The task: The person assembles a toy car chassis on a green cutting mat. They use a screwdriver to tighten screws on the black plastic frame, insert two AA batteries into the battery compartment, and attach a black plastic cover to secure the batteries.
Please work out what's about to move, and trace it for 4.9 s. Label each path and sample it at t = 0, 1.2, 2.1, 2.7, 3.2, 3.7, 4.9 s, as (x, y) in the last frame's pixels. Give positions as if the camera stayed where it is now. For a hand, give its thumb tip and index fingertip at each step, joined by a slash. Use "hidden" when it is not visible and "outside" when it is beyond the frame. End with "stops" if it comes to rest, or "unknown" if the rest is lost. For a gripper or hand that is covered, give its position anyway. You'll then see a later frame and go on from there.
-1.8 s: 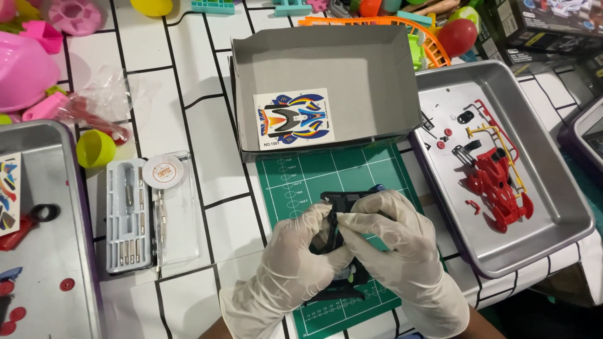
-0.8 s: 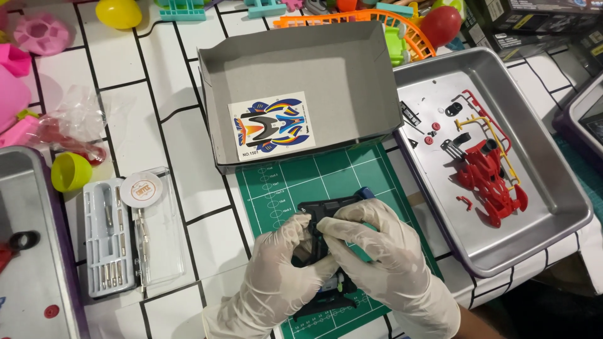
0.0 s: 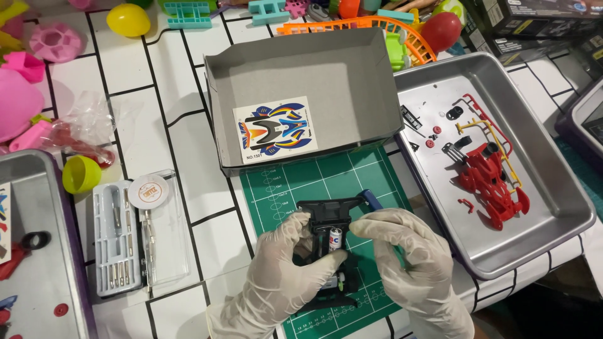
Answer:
blue and white AA battery: hidden hidden (376, 293) (324, 247) (326, 242) (323, 242) (318, 240)
small silver motor with blue cap: (331, 281) (323, 283) (321, 279) (319, 276) (318, 274) (320, 274) (324, 273)
left hand: (345, 256)/(330, 222) (325, 239)/(318, 212) (312, 229)/(311, 203) (311, 225)/(308, 228) (312, 225)/(311, 225) (313, 226)/(303, 239) (327, 235)/(316, 215)
right hand: (374, 233)/(362, 230) outside (380, 311)/(390, 286) (328, 290)/(326, 271) (332, 277)/(329, 264) (339, 273)/(329, 257) (374, 250)/(370, 224)

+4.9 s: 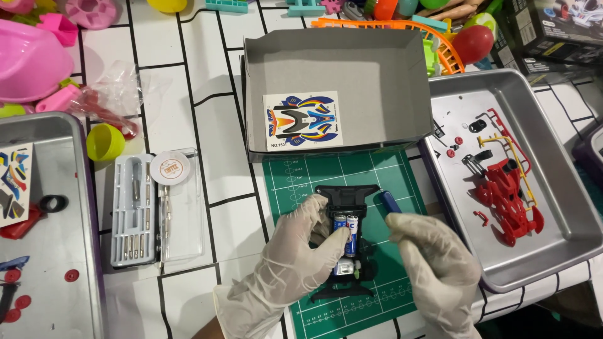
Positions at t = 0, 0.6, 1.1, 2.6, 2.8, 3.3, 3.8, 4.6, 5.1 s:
black toy car chassis: (345, 243) (347, 244) (344, 238) (335, 233) (335, 231) (335, 231) (337, 231) (337, 237) (331, 245)
blue and white AA battery: (351, 236) (355, 236) (351, 232) (344, 228) (344, 226) (343, 226) (345, 226) (343, 232) (337, 240)
blue and white AA battery: (340, 234) (343, 236) (338, 232) (332, 233) (332, 231) (331, 230) (331, 230) (331, 236) (325, 244)
left hand: (350, 230)/(339, 209) (352, 238)/(341, 208) (351, 233)/(338, 207) (327, 214)/(289, 230) (328, 210)/(290, 232) (323, 212)/(296, 233) (310, 218)/(286, 237) (317, 221)/(291, 248) (314, 225)/(294, 249)
right hand: (396, 250)/(394, 224) (359, 236)/(351, 214) (361, 241)/(355, 216) (349, 260)/(342, 231) (347, 260)/(343, 232) (348, 261)/(344, 231) (351, 260)/(346, 230) (350, 261)/(341, 234) (355, 256)/(353, 223)

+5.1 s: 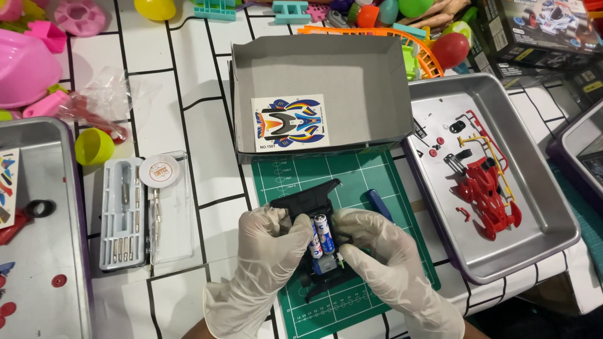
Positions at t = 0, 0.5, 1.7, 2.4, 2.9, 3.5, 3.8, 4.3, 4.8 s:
black toy car chassis: (319, 239) (319, 241) (317, 237) (320, 241) (319, 241) (319, 238) (321, 240) (325, 244) (335, 250)
blue and white AA battery: (325, 234) (324, 237) (323, 233) (325, 236) (324, 233) (325, 231) (327, 234) (330, 238) (343, 250)
blue and white AA battery: (314, 238) (314, 242) (314, 238) (316, 240) (315, 239) (315, 238) (316, 240) (320, 245) (328, 251)
left hand: (303, 221)/(283, 244) (303, 222)/(285, 243) (307, 216)/(289, 241) (305, 218)/(296, 232) (306, 216)/(290, 237) (314, 214)/(299, 237) (315, 221)/(307, 224) (316, 218)/(324, 206) (340, 239)/(336, 215)
right hand: (343, 249)/(341, 218) (325, 246)/(327, 224) (329, 248)/(320, 212) (328, 250)/(321, 220) (337, 248)/(328, 201) (397, 226)/(387, 214) (396, 224)/(384, 215) (329, 257)/(329, 226) (343, 261)/(344, 235)

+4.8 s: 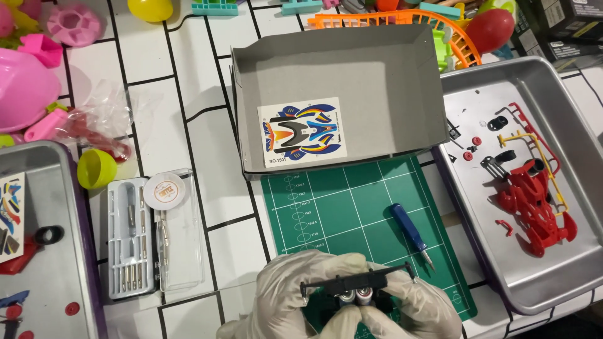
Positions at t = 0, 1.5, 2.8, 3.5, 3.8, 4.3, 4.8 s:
black toy car chassis: (354, 298) (361, 281) (356, 271) (360, 271) (360, 270) (348, 248) (354, 253)
blue and white AA battery: (364, 298) (369, 277) (365, 266) (368, 264) (368, 263) (355, 239) (363, 246)
blue and white AA battery: (346, 299) (353, 279) (349, 268) (353, 267) (353, 266) (342, 245) (350, 254)
small silver motor with blue cap: hidden (360, 311) (361, 304) (364, 301) (364, 299) (363, 275) (373, 281)
left hand: (360, 292)/(355, 262) (351, 273)/(351, 258) (358, 266)/(339, 280) (361, 271)/(348, 266) (361, 271)/(352, 259) (344, 246)/(338, 235) (352, 260)/(345, 233)
right hand: (363, 303)/(365, 273) (372, 292)/(373, 263) (381, 280)/(380, 250) (380, 282)/(382, 249) (380, 280)/(383, 249) (383, 277)/(387, 229) (373, 283)/(377, 238)

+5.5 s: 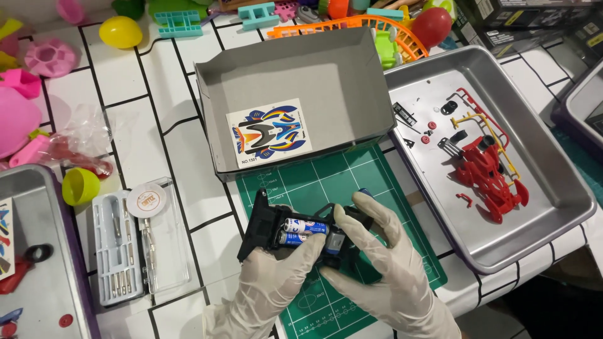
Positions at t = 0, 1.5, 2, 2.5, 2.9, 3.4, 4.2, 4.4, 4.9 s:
black toy car chassis: (303, 233) (296, 234) (297, 235) (297, 232) (301, 230) (286, 220) (283, 224) (281, 224) (276, 224)
blue and white AA battery: (306, 227) (301, 225) (303, 226) (303, 222) (304, 223) (287, 212) (283, 217) (280, 216) (276, 217)
blue and white AA battery: (301, 239) (295, 238) (297, 240) (298, 236) (299, 237) (282, 227) (279, 232) (276, 231) (272, 232)
small silver motor with blue cap: (334, 242) (325, 240) (326, 243) (347, 233) (369, 235) (360, 236) (373, 239) (383, 247) (382, 263)
left hand: (321, 236)/(311, 231) (258, 230)/(301, 219) (246, 239)/(309, 230) (262, 239)/(311, 229) (263, 236)/(312, 229) (257, 245)/(298, 217) (252, 238)/(292, 219) (244, 234)/(289, 219) (238, 228)/(282, 221)
right hand: (322, 268)/(341, 214) (320, 253)/(332, 219) (321, 261)/(331, 222) (338, 248)/(357, 223) (385, 238)/(362, 216) (377, 245)/(376, 225) (377, 250)/(373, 228) (393, 256)/(384, 232) (388, 266)/(385, 244)

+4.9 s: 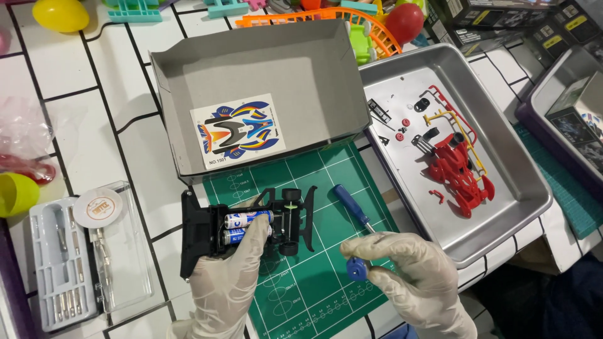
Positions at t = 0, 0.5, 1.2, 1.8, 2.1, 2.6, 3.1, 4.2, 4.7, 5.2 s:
black toy car chassis: (248, 227) (255, 226) (255, 224) (256, 224) (255, 225) (256, 224) (255, 224) (265, 224) (287, 257) (285, 268)
blue and white AA battery: (248, 219) (254, 219) (256, 216) (256, 216) (255, 216) (256, 216) (255, 216) (268, 217) (291, 248) (292, 259)
blue and white AA battery: (244, 235) (251, 235) (251, 232) (251, 232) (252, 233) (252, 232) (251, 232) (262, 232) (278, 259) (278, 266)
small silver motor with blue cap: (357, 269) (319, 257) (317, 262) (314, 262) (313, 262) (312, 263) (311, 263) (331, 282) (357, 298) (320, 294)
left hand: (206, 233)/(255, 222) (218, 244)/(267, 221) (215, 241)/(267, 217) (226, 243)/(267, 219) (222, 242)/(266, 219) (217, 241)/(265, 219) (223, 244)/(267, 219) (240, 228)/(260, 212) (265, 235)/(287, 230) (274, 242)/(281, 234)
right hand: (363, 271)/(360, 249) (337, 259)/(322, 240) (321, 271)/(312, 257) (349, 275)/(331, 253) (316, 273)/(318, 259) (355, 263)/(333, 251) (318, 268)/(313, 260) (353, 303)/(324, 288) (368, 312)/(361, 307) (334, 306)/(339, 306)

